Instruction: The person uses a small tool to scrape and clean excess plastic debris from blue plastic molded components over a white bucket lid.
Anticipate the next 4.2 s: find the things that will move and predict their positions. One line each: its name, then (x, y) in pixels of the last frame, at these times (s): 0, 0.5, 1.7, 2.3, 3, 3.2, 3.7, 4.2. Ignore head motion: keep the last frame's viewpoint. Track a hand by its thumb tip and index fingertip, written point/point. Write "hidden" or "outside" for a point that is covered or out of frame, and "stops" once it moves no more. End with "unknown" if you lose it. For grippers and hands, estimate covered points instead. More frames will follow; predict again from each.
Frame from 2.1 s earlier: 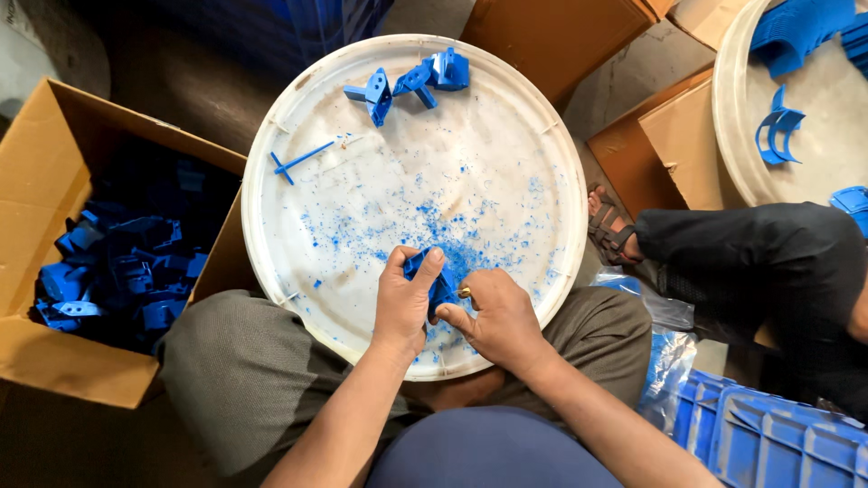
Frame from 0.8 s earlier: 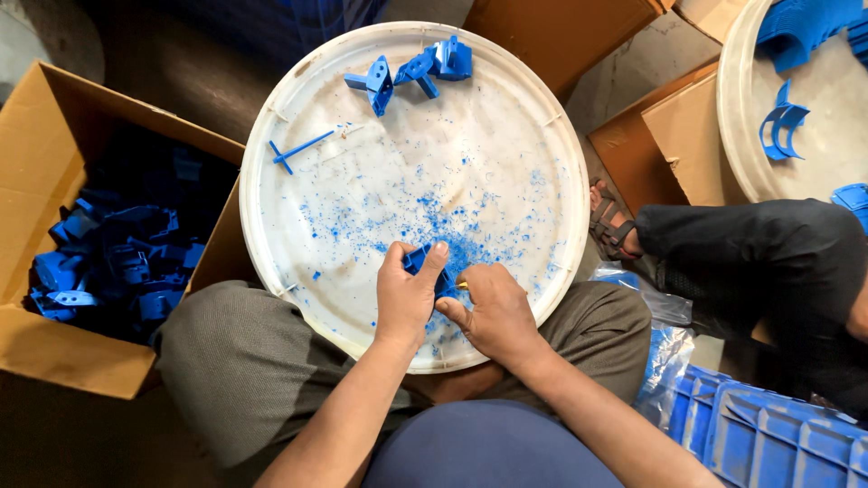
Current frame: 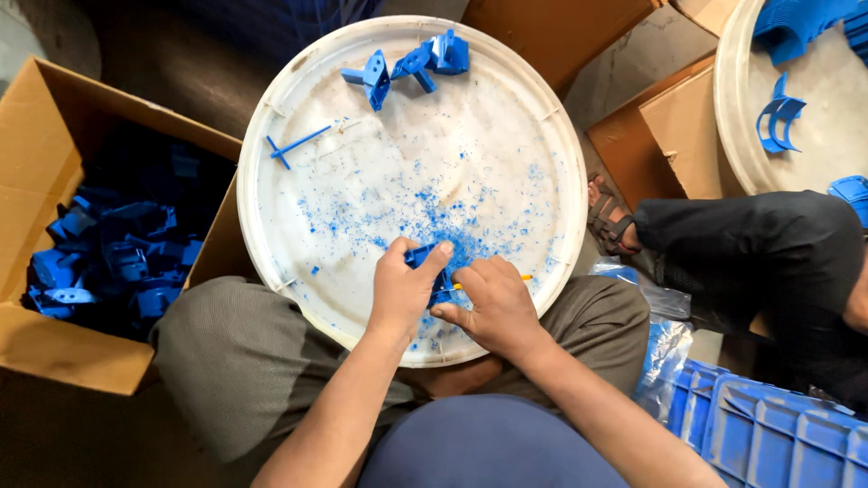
blue plastic molded part: (434, 272) (436, 278) (442, 292) stops
yellow utility knife: (488, 282) (489, 290) hidden (464, 291) (464, 295) (464, 295) (459, 307) (459, 294)
right hand: (432, 313)/(456, 283) (434, 319)/(470, 307) (462, 283)/(451, 274) (430, 343)/(457, 289) (431, 341)/(465, 302) (430, 338)/(464, 300) (428, 329)/(466, 312) (425, 337)/(455, 298)

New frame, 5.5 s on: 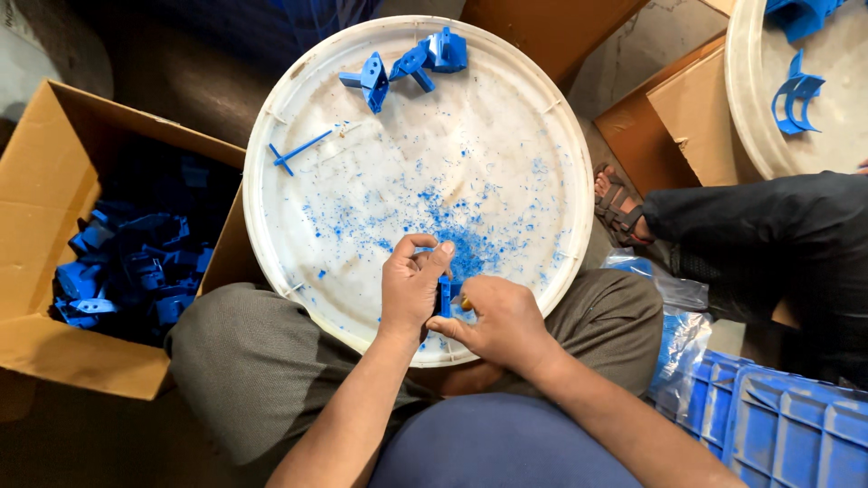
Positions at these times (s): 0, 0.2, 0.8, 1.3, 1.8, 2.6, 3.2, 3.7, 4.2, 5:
blue plastic molded part: (445, 294) (445, 296) (445, 295) (447, 293) (449, 286) (451, 281) (455, 283) (455, 285) (459, 276) (453, 259)
yellow utility knife: (465, 302) (466, 303) (466, 308) (469, 312) (483, 276) (476, 274) (473, 287) (474, 283) (479, 294) (480, 279)
left hand: (450, 248)/(442, 248) (450, 246)/(441, 245) (451, 247)/(442, 245) (447, 245)/(438, 247) (435, 243)/(453, 266) (443, 244)/(447, 270) (448, 244)/(450, 274) (448, 245)/(450, 273) (453, 248)/(448, 274) (448, 265)/(444, 264)
right hand: (432, 326)/(472, 313) (431, 327)/(474, 309) (432, 326)/(475, 316) (429, 324)/(474, 319) (460, 283)/(472, 281) (443, 316)/(475, 278) (441, 316)/(476, 290) (440, 316)/(480, 293) (450, 299)/(468, 303) (446, 293)/(481, 292)

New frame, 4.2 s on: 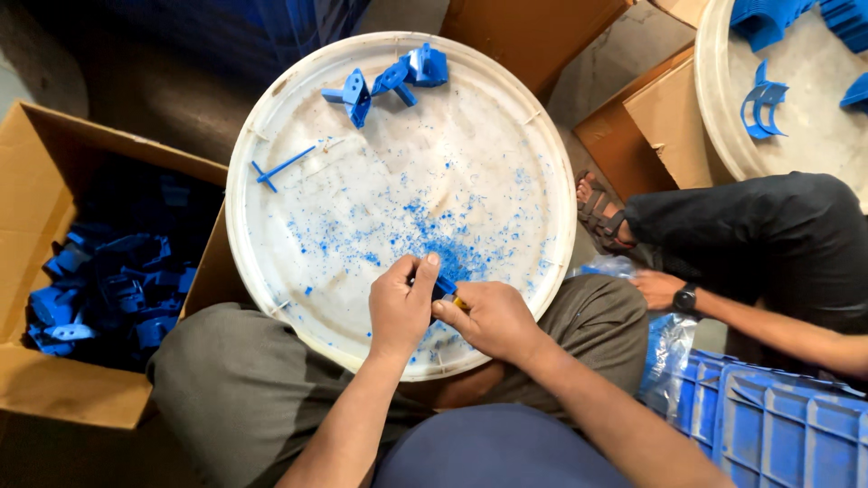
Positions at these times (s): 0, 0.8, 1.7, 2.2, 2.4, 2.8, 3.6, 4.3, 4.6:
blue plastic molded part: (441, 285) (433, 269) (428, 264) (415, 292) (418, 295) (421, 292) stops
yellow utility knife: (461, 302) (461, 287) (457, 295) (439, 296) (456, 305) (459, 308) (460, 310) (477, 294) (481, 289)
left hand: (433, 258)/(430, 284) (429, 275)/(425, 274) (434, 273)/(426, 271) (399, 245)/(410, 270) (408, 247)/(410, 270) (414, 249)/(414, 269) stops
right hand: (433, 309)/(451, 311) (428, 303)/(463, 299) (429, 298)/(460, 304) (447, 294)/(437, 292) (434, 302)/(433, 293) (434, 303)/(433, 296) (434, 306)/(433, 297) (434, 306)/(434, 292) (432, 307)/(435, 284)

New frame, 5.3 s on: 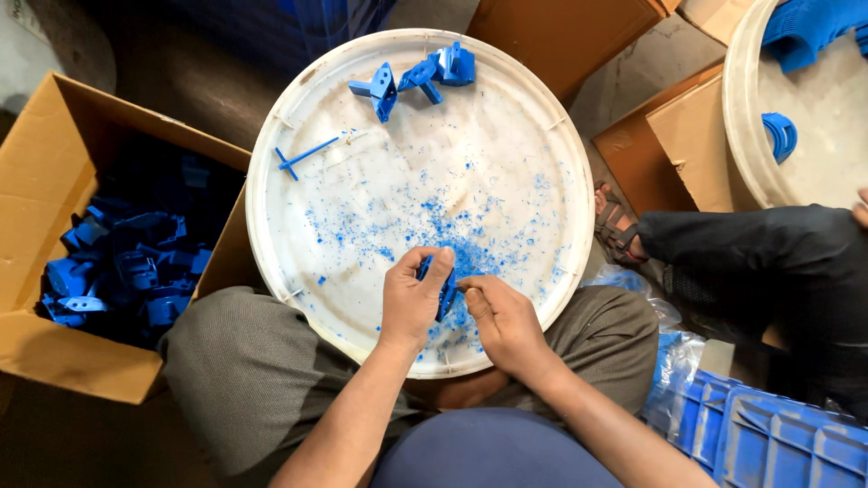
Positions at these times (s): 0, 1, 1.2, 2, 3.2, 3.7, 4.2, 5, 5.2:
yellow utility knife: (467, 287) (471, 296) (472, 293) (466, 307) (466, 309) (476, 316) (471, 308) (472, 314) (472, 303)
left hand: (442, 251)/(448, 267) (458, 263)/(452, 284) (457, 261)/(450, 283) (456, 263)/(447, 287) (444, 253)/(437, 281) (444, 253)/(438, 282) (428, 248)/(428, 276) (417, 244)/(426, 269) (414, 245)/(426, 267)
right hand: (469, 292)/(460, 286) (441, 342)/(470, 302) (438, 346)/(469, 298) (435, 335)/(469, 310) (435, 328)/(473, 319) (433, 330)/(470, 319) (437, 323)/(467, 314) stops

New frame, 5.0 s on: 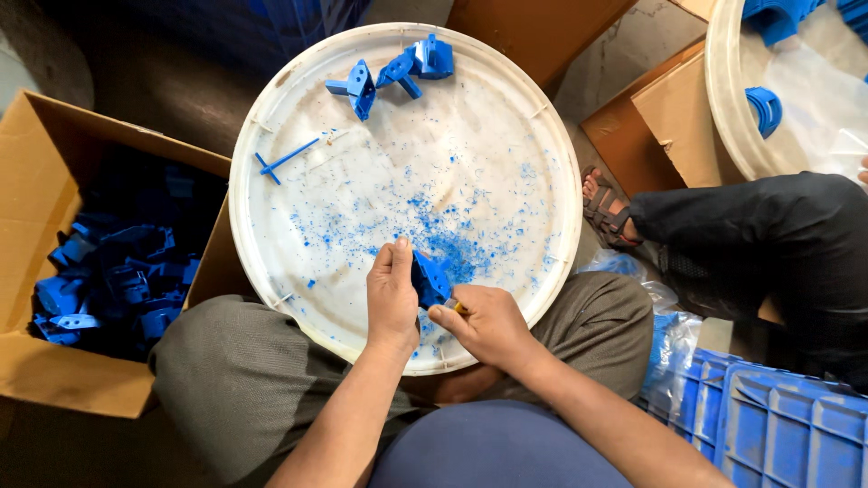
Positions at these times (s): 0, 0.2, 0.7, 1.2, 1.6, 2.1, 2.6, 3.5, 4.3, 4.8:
blue plastic molded part: (430, 279) (427, 282) (429, 285) (430, 284) (432, 283) (430, 284) (435, 283) (433, 284) (432, 285) (457, 299)
yellow utility knife: (460, 308) (460, 296) (477, 296) (473, 296) (456, 309) (460, 301) (461, 294) (458, 303) (469, 296) (482, 293)
left hand: (401, 241)/(411, 265) (398, 242)/(412, 263) (407, 241)/(420, 264) (406, 241)/(421, 266) (417, 240)/(421, 270) (414, 241)/(421, 266) (411, 241)/(418, 272) (405, 241)/(422, 260) (398, 244)/(424, 264) (453, 290)/(441, 271)
right hand: (430, 311)/(459, 314) (429, 316)/(457, 308) (424, 320)/(452, 296) (424, 319)/(452, 295) (426, 321)/(458, 320) (433, 328)/(460, 312) (432, 319)/(458, 295) (431, 316)/(462, 312) (440, 319)/(460, 306) (459, 303)/(464, 308)

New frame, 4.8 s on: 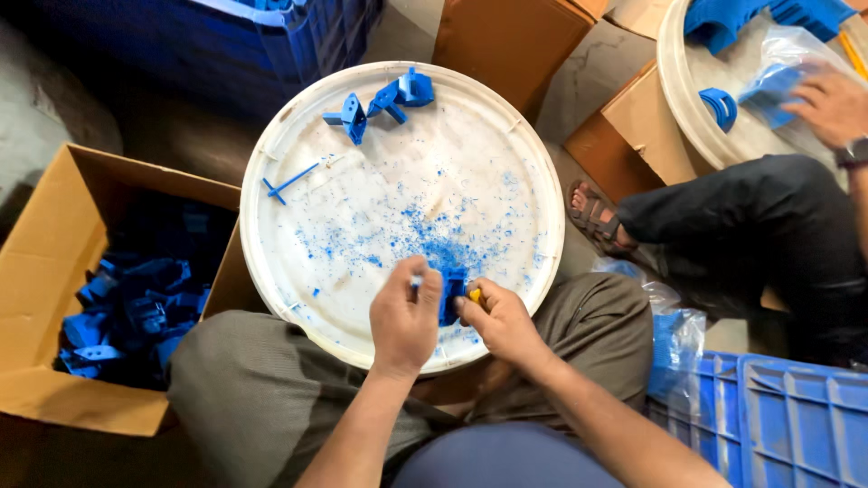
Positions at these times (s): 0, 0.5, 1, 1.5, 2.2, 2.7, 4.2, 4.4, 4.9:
blue plastic molded part: (450, 296) (404, 304) (388, 320) (389, 317) (389, 316) (394, 313) (400, 311) stops
yellow utility knife: (476, 294) (480, 347) (462, 382) (423, 337) (427, 337) (432, 343) (426, 334) stops
left hand: (440, 278)/(432, 268) (375, 278)/(387, 290) (377, 291)/(375, 298) (380, 288)/(373, 301) (379, 288)/(374, 296) (385, 286)/(380, 295) (391, 290)/(385, 299) stops
right hand: (456, 305)/(461, 309) (465, 325)/(454, 308) (468, 410)/(458, 411) (434, 355)/(425, 336) (435, 352)/(429, 340) (444, 364)/(436, 352) (433, 352)/(427, 349) (442, 346)/(437, 337) (437, 353)/(437, 351)

